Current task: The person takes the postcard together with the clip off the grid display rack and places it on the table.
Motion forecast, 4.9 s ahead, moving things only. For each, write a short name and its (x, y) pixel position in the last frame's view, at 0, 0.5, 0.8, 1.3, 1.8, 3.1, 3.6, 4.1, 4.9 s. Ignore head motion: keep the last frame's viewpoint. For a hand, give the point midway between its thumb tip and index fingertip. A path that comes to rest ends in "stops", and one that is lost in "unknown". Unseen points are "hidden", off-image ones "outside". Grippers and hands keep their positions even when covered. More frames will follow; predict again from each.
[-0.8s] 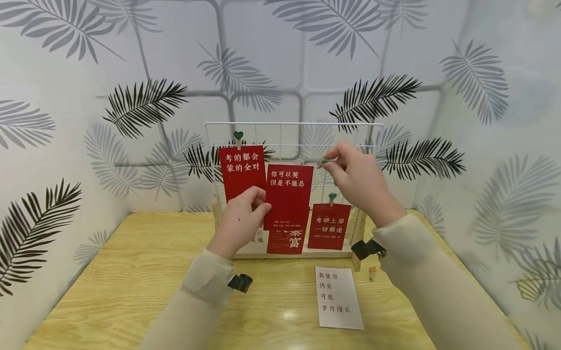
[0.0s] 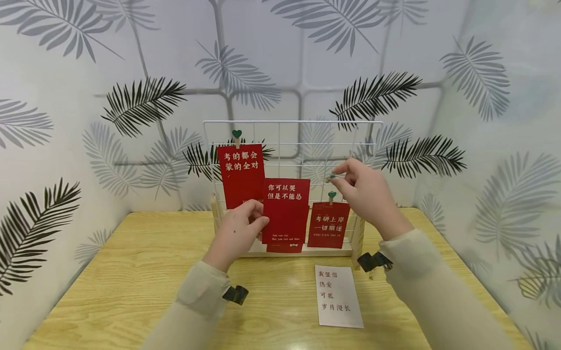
red postcard reading 你可以哭 但是不能怂: (286, 211) (286, 224) (287, 230) (287, 239) (286, 250) (289, 274) (288, 279) (288, 285) (287, 288)
teal heart clip: (330, 178) (336, 190) (342, 196) (351, 210) (360, 221) (376, 237) (378, 247) (382, 260) (379, 265)
left hand: (270, 214) (271, 227) (271, 233) (272, 242) (272, 251) (275, 268) (274, 274) (275, 278) (273, 280)
right hand: (330, 177) (333, 188) (338, 193) (346, 206) (354, 217) (368, 232) (370, 241) (376, 253) (371, 257)

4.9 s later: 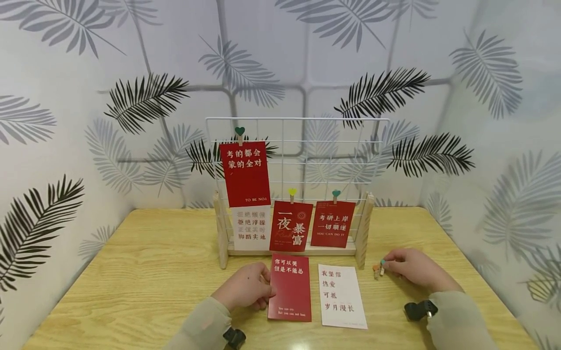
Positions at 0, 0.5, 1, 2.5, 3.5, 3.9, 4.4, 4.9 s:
left hand: (276, 279) (276, 279) (277, 272) (271, 252) (247, 222) (236, 206) (230, 197) (231, 188)
right hand: (375, 258) (375, 255) (374, 247) (344, 238) (313, 215) (307, 201) (293, 190) (277, 173)

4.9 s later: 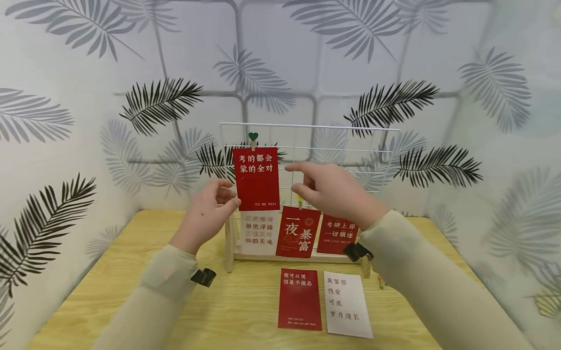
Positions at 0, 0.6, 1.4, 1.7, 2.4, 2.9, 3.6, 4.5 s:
left hand: (241, 191) (246, 188) (246, 182) (245, 183) (247, 181) (245, 182) stops
right hand: (288, 178) (275, 162) (266, 149) (265, 148) (259, 143) stops

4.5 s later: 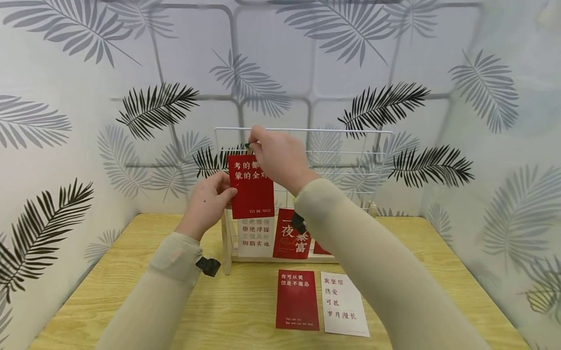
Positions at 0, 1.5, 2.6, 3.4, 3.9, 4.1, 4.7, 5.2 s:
red postcard reading 考的都会 蒙的全对: (252, 187) (251, 203) (252, 227) (253, 242) (252, 250) (252, 254) (251, 269) (251, 276)
dark green heart clip: (249, 148) (276, 166) (301, 191) (313, 204) (322, 213) (326, 219) (344, 234) (369, 240)
left hand: (241, 188) (241, 203) (242, 224) (243, 237) (244, 245) (244, 248) (245, 259) (245, 264)
right hand: (256, 148) (282, 166) (305, 189) (316, 201) (324, 211) (326, 215) (343, 229) (364, 235)

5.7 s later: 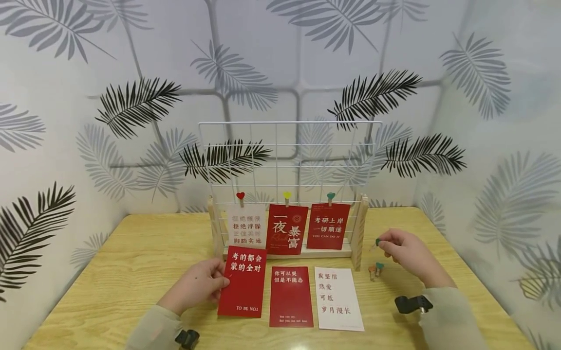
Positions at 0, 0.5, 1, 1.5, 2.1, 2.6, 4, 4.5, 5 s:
red postcard reading 考的都会 蒙的全对: (242, 282) (241, 287) (238, 293) (238, 295) (241, 300) (241, 301) (246, 309) stops
dark green heart clip: (378, 243) (382, 255) (387, 265) (386, 265) (385, 267) stops
left hand: (235, 272) (233, 275) (232, 278) (232, 282) (232, 282) (232, 281) (243, 262) (255, 259) (268, 251)
right hand: (371, 237) (377, 248) (380, 258) (381, 259) (381, 259) (380, 258) (363, 235) (354, 227) (345, 218)

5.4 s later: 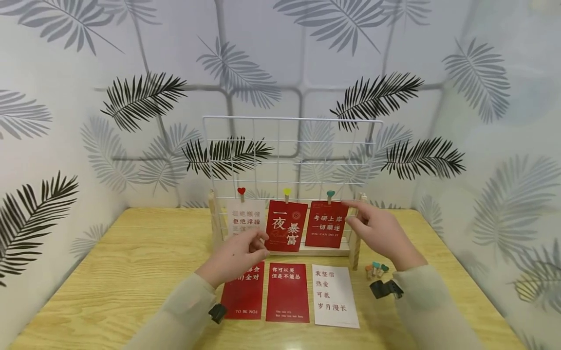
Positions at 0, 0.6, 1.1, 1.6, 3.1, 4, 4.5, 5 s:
red postcard reading 考研上岸 一切顺遂: (326, 225) (326, 225) (326, 225) (326, 225) (332, 230) (330, 231) (328, 232) (318, 234)
left hand: (272, 242) (283, 237) (293, 232) (304, 230) (316, 225) (314, 224) (312, 224) (302, 227)
right hand: (339, 207) (334, 198) (330, 193) (326, 191) (327, 188) (328, 192) stops

